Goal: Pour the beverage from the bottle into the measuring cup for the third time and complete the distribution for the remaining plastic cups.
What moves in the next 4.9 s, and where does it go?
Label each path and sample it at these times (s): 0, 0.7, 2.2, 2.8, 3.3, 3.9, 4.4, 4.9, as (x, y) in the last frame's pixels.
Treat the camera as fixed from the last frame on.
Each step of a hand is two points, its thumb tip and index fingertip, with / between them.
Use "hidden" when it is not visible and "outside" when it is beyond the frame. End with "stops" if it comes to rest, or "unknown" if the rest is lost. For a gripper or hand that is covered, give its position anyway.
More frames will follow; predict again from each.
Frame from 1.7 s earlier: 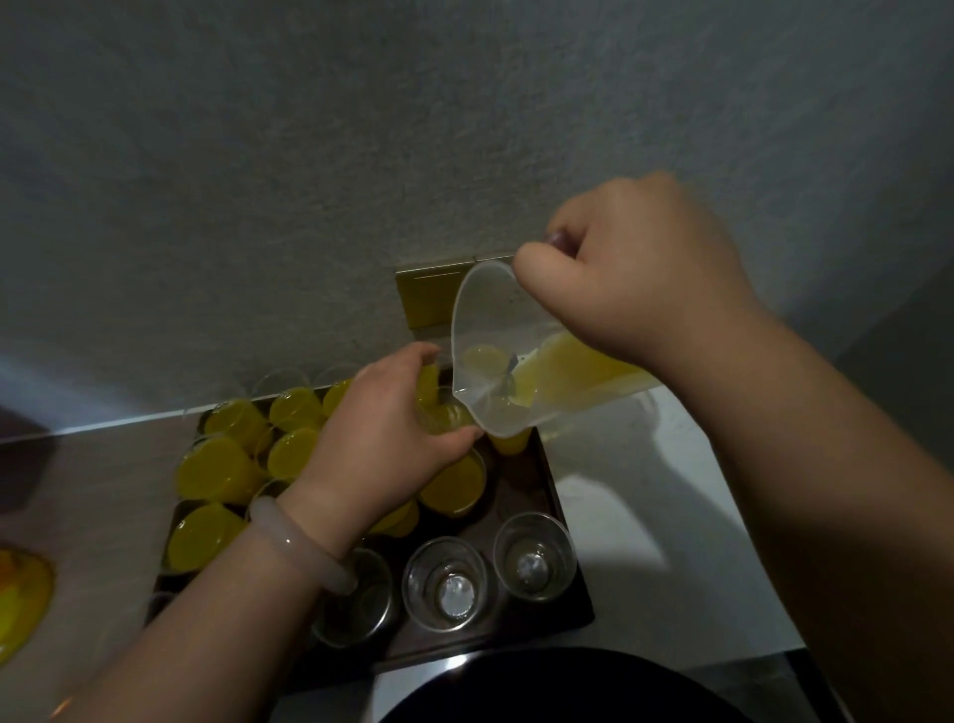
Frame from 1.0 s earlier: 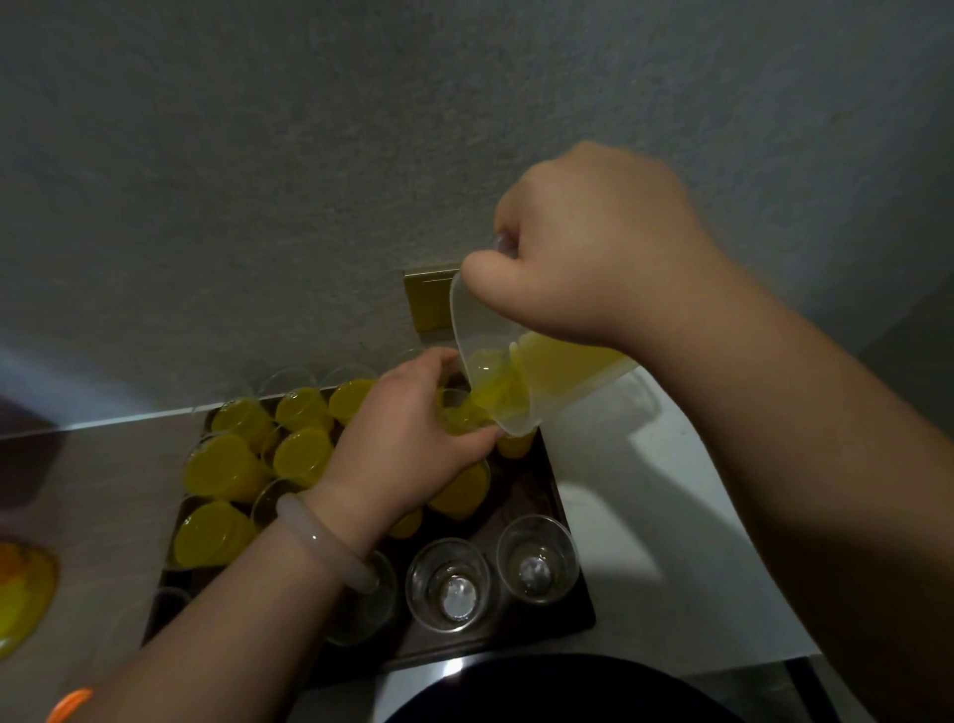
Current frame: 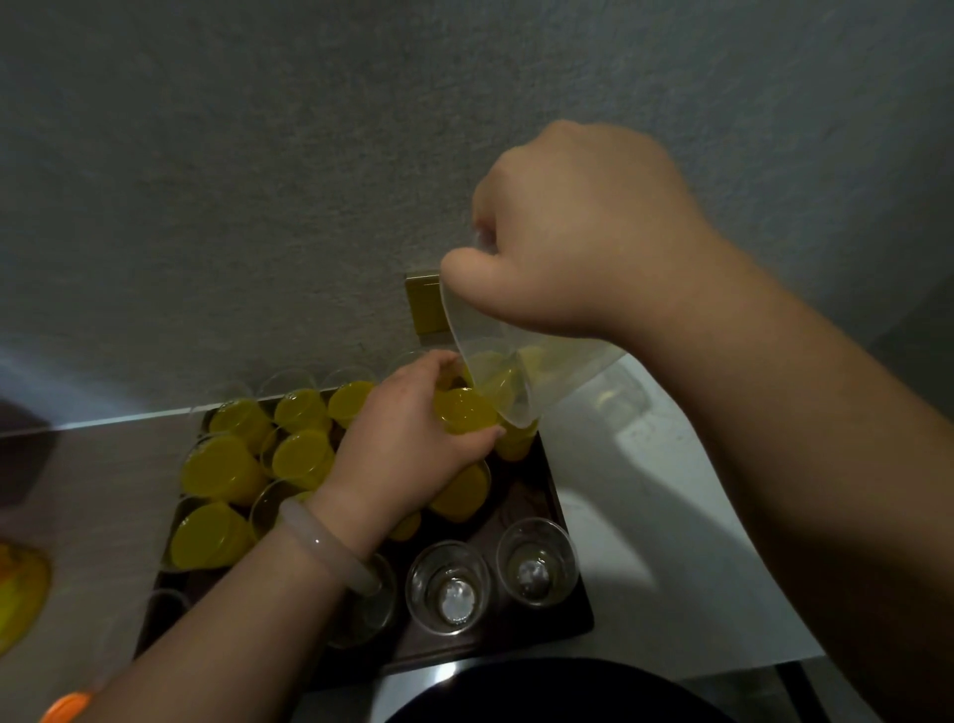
clear plastic measuring jug: (525, 358) (544, 346) (588, 306) (549, 293) (552, 295) (550, 310) (547, 317) (491, 309)
small clear plastic cup: (464, 407) (462, 402) (529, 451) (526, 465) (528, 484) (526, 488) stops
left hand: (505, 427)/(468, 348) (503, 422)/(462, 342) (548, 494)/(570, 393) (530, 494)/(568, 399) (521, 496)/(569, 433) (521, 491)/(575, 435) (512, 506)/(566, 436) (467, 444)/(480, 384)
right hand: (456, 243)/(536, 260) (516, 239)/(586, 257) (699, 242)/(698, 297) (619, 234)/(674, 285) (628, 238)/(676, 291) (634, 257)/(670, 311) (630, 263)/(674, 321) (586, 261)/(617, 318)

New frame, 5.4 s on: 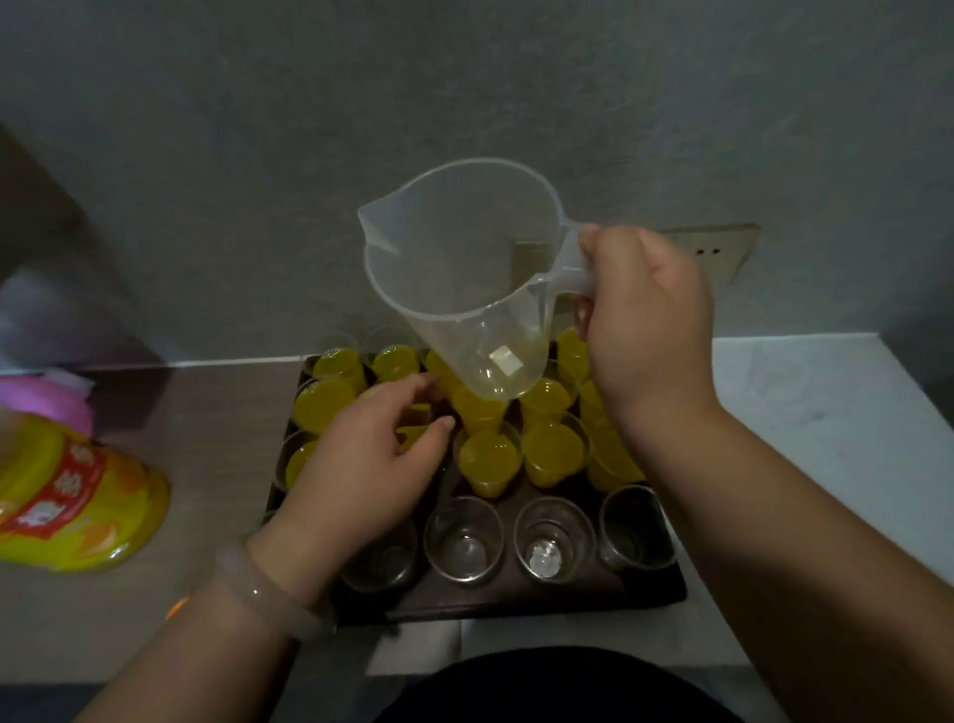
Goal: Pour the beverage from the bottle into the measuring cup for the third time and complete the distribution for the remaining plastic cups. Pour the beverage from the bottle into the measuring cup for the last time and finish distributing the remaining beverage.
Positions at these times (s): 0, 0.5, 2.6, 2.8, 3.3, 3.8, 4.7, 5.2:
clear plastic measuring jug: (477, 276) (310, 317) (114, 422) (88, 426) outside outside outside outside
orange drink bottle with orange handle: (63, 495) (63, 495) (63, 495) (63, 495) (63, 495) (50, 451) (33, 448) (48, 447)
left hand: (451, 416)/(450, 367) (314, 432)/(331, 391) outside outside outside outside outside outside
right hand: (590, 229)/(586, 300) (411, 278)/(409, 334) (143, 451)/(152, 452) (116, 445)/(139, 453) outside outside (67, 474)/(125, 459) (24, 536)/(37, 528)

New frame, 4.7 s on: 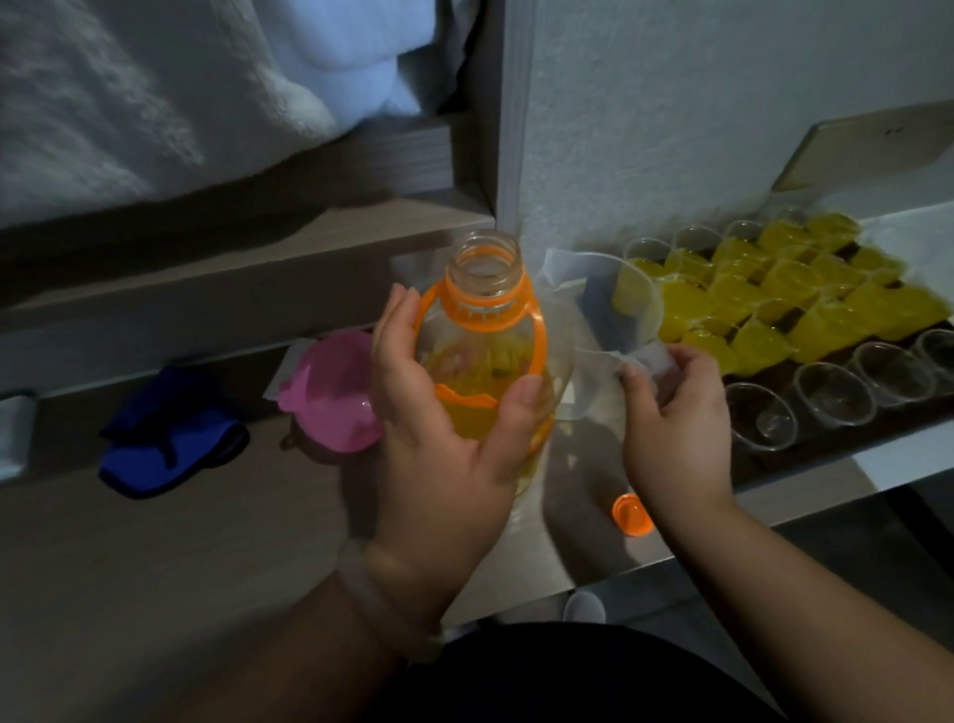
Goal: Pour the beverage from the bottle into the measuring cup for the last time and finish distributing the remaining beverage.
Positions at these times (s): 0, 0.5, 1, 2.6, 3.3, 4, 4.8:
clear plastic measuring jug: (596, 328) (612, 365) (667, 324) stops
orange drink bottle with orange handle: (480, 373) (485, 378) (483, 378) (497, 373) (467, 381) (441, 392) (431, 380)
left hand: (528, 371)/(414, 285) (526, 371)/(408, 294) (530, 377)/(409, 291) (523, 468)/(441, 380) (433, 506)/(455, 328) (422, 478)/(476, 301) (423, 457)/(504, 297)
right hand: (628, 360)/(659, 341) (632, 416)/(666, 399) (637, 416)/(711, 346) (538, 384)/(532, 366) (532, 341)/(560, 280) (535, 343)/(556, 280) (510, 367)/(556, 283)

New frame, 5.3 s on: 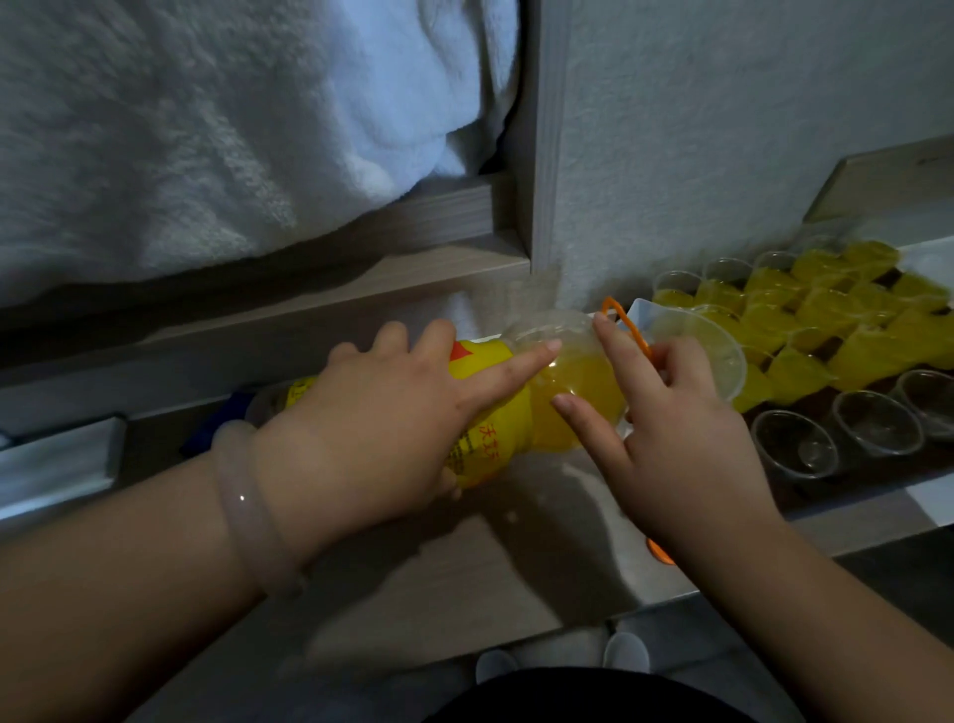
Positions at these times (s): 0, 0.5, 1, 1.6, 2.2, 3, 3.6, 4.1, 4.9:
orange drink bottle with orange handle: (489, 400) (489, 397) (489, 396) (496, 395) (491, 388) (489, 385) (493, 385) stops
left hand: (484, 473)/(568, 325) (485, 472)/(581, 324) (481, 461)/(588, 320) (487, 466)/(596, 322) (483, 457)/(595, 312) (484, 451)/(595, 307) (490, 450)/(608, 306) (502, 452)/(615, 304) (501, 448)/(618, 305)
right hand: (565, 390)/(602, 318) (571, 392)/(609, 312) (567, 393)/(613, 317) (578, 394)/(625, 316) (579, 385)/(619, 311) (579, 382)/(619, 304) (585, 384)/(623, 305) (595, 387)/(631, 304) (599, 387)/(635, 300)

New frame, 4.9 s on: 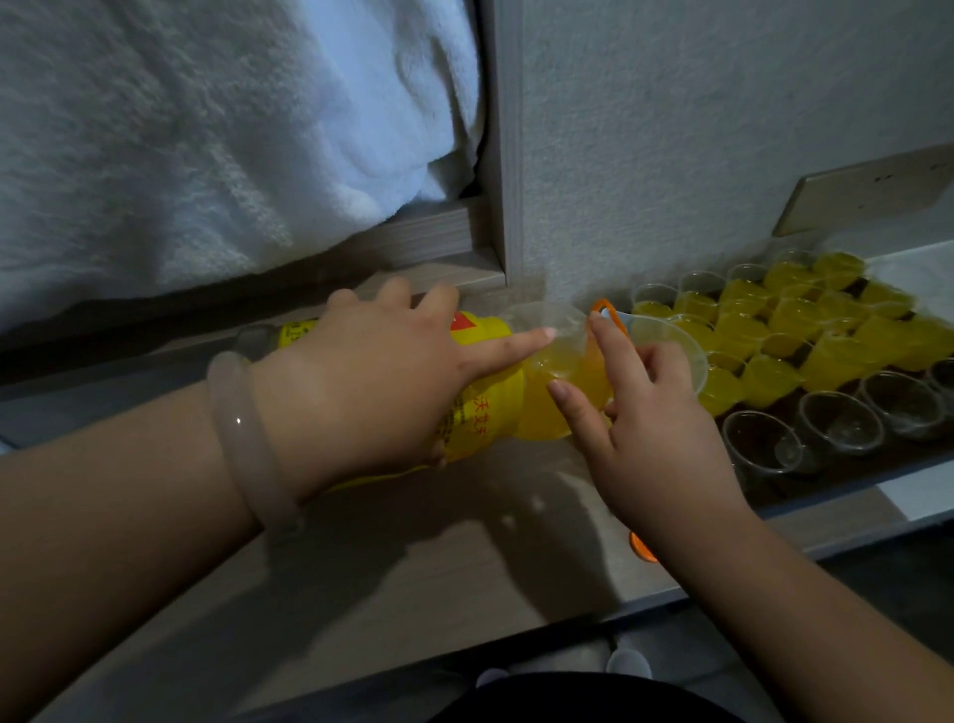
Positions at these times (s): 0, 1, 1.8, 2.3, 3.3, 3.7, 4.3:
clear plastic measuring jug: (666, 352) (666, 352) (666, 352) (666, 352) (666, 352) (639, 365) (725, 354)
orange drink bottle with orange handle: (474, 388) (519, 411) (478, 430) stops
left hand: (473, 445)/(568, 312) (510, 504)/(490, 375) (488, 499)/(377, 385) (482, 474)/(391, 359) (662, 512)/(716, 482) (692, 439)/(715, 397) (725, 360)/(729, 312)
right hand: (557, 386)/(593, 310) (525, 412)/(545, 342) (514, 445)/(513, 420) (527, 455)/(532, 446) (642, 440)/(686, 398) (669, 427)/(667, 446) (742, 383)/(749, 418)

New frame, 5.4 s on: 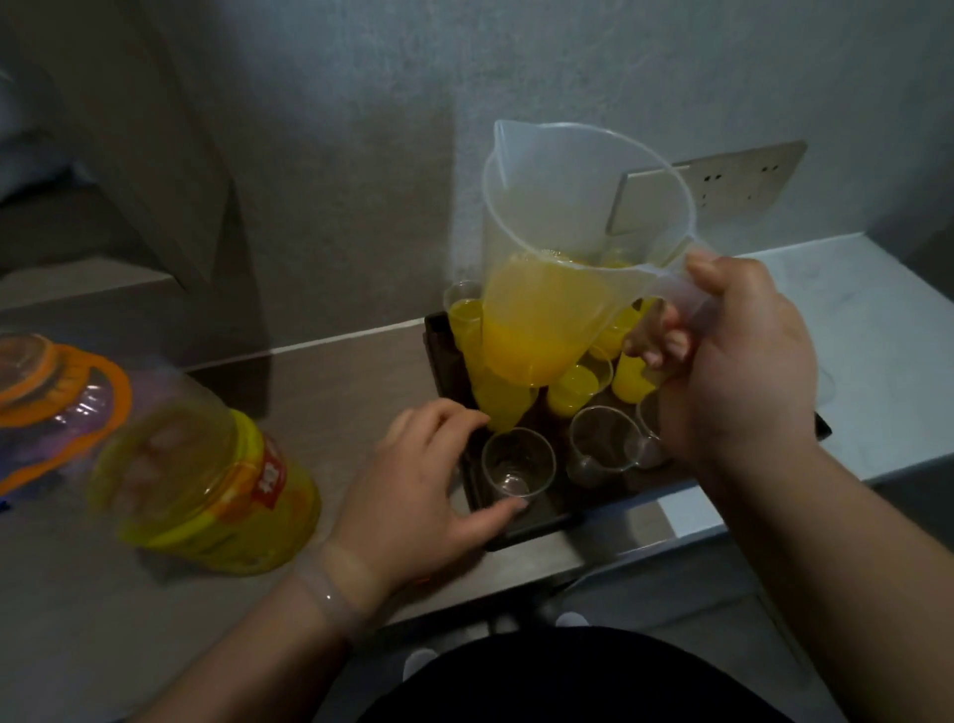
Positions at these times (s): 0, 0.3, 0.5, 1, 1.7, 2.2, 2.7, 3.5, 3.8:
clear plastic measuring jug: (574, 256) (607, 256) (610, 251) (603, 224) (542, 228) (541, 232) (541, 248) (548, 248) (552, 250)
small clear plastic cup: (517, 465) (522, 467) (524, 464) (487, 347) (421, 309) (428, 312) (430, 328) (434, 334) (435, 340)
left hand: (524, 497)/(493, 417) (557, 499)/(513, 403) (558, 490)/(521, 414) (534, 390)/(480, 290) (456, 323)/(403, 240) (456, 336)/(419, 256) (454, 353)/(422, 276) (464, 355)/(426, 270) (462, 363)/(424, 278)
right hand: (682, 262)/(676, 319) (705, 257)/(702, 306) (704, 251)/(707, 301) (709, 203)/(714, 243) (574, 137)/(602, 186) (533, 123)/(553, 170) (504, 141)/(552, 174) (498, 137)/(554, 175) (501, 147)/(546, 178)

